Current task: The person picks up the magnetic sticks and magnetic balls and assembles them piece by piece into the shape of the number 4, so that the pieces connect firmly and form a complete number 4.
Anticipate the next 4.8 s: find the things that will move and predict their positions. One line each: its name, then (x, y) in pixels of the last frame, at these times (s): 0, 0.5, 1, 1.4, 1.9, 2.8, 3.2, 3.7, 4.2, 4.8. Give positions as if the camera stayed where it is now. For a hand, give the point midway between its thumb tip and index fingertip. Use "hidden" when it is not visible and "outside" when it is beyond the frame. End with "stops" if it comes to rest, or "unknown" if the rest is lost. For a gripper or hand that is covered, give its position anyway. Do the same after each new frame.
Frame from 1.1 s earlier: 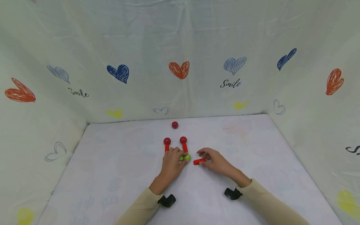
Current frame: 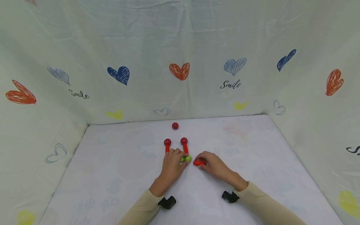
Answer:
red magnetic stick: (200, 163) (196, 169) (193, 171) (191, 171) (189, 169) stops
right hand: (196, 165) (192, 169) (190, 171) (189, 170) (188, 168) (189, 168) (188, 168) (187, 169) (188, 166) (187, 136)

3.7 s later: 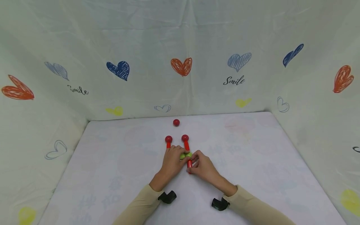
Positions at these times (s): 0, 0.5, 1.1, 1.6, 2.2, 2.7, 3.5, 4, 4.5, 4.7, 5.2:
red magnetic ball: (176, 123) (176, 123) (176, 123) (176, 123) (176, 123) (182, 122) (199, 142) (202, 163) (195, 181) (194, 181) (191, 180)
right hand: (188, 167) (190, 163) (188, 134) (176, 122) (172, 123) (179, 123) (197, 142) (200, 164) (193, 181) (193, 182) (191, 180)

